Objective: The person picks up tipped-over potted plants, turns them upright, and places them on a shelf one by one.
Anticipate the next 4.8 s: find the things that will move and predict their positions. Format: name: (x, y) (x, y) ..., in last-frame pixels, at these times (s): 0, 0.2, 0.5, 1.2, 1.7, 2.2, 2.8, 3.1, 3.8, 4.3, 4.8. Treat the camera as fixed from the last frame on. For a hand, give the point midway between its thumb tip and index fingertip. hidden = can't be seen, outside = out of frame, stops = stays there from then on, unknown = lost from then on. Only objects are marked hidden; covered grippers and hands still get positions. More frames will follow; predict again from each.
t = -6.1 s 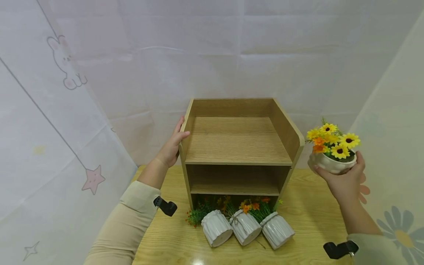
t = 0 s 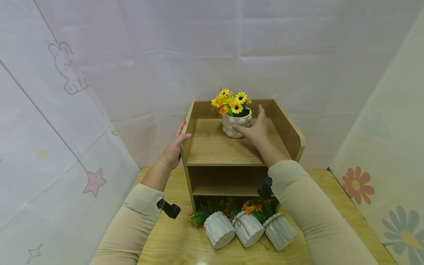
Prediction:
right hand: (252, 113) (253, 115) (255, 119) (261, 129) (268, 138) (277, 152) (285, 164) (289, 173) (293, 194) (293, 205) (291, 214)

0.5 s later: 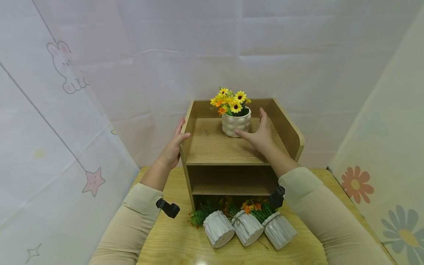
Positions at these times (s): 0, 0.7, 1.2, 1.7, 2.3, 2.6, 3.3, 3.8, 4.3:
right hand: (254, 118) (260, 128) (267, 138) (276, 151) (284, 164) (288, 172) (293, 194) (292, 205) (291, 213)

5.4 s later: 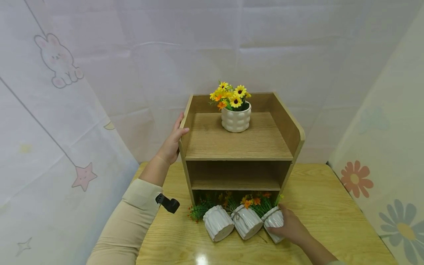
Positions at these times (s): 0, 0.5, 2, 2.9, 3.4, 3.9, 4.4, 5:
ribbed white pot with full yellow and orange bouquet: (274, 220) (274, 220) (276, 220) (281, 224) (283, 228) (285, 230) (286, 231) (287, 235)
right hand: (279, 218) (278, 219) (286, 223) (291, 228) (294, 230) (295, 233) (295, 235) (295, 238)

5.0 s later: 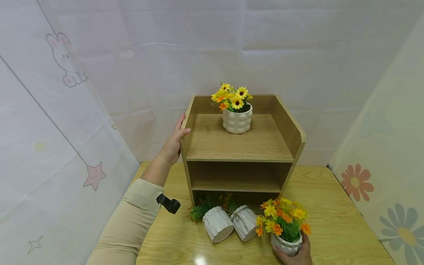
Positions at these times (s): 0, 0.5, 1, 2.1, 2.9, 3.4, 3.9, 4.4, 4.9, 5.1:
ribbed white pot with full yellow and orange bouquet: (287, 237) (289, 241) (291, 244) (293, 237) (304, 213) (308, 199) (306, 185) (293, 163) (277, 150) (274, 149)
right hand: (295, 240) (296, 243) (296, 248) (301, 241) (312, 214) (317, 201) (317, 185) (303, 162) (288, 150) (283, 148)

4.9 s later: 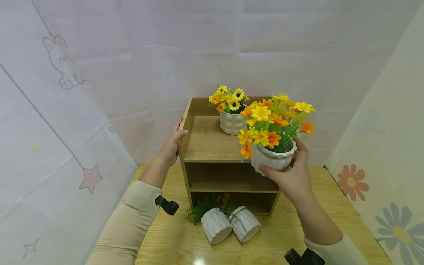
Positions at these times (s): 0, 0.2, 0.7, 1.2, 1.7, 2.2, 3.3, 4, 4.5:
ribbed white pot with full yellow and orange bouquet: (274, 151) (270, 149) (268, 145) (269, 142) stops
right hand: (284, 150) (280, 148) (277, 145) (278, 140) (279, 140) (279, 140) (281, 156) (275, 174) (265, 188)

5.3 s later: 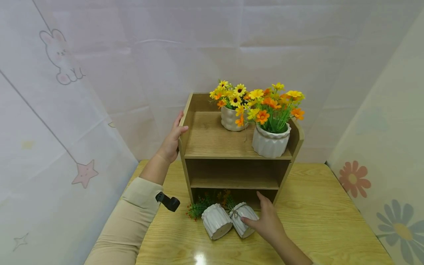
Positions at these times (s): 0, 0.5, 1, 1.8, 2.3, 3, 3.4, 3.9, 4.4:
twine-tied white pot with small orange flower sprig: (243, 219) (243, 219) (243, 218) (243, 218) (244, 219) (250, 222) (253, 224) (255, 227) (259, 232)
right hand: (255, 206) (251, 211) (247, 215) (246, 217) (249, 217) (257, 222) (260, 225) (263, 228) (267, 234)

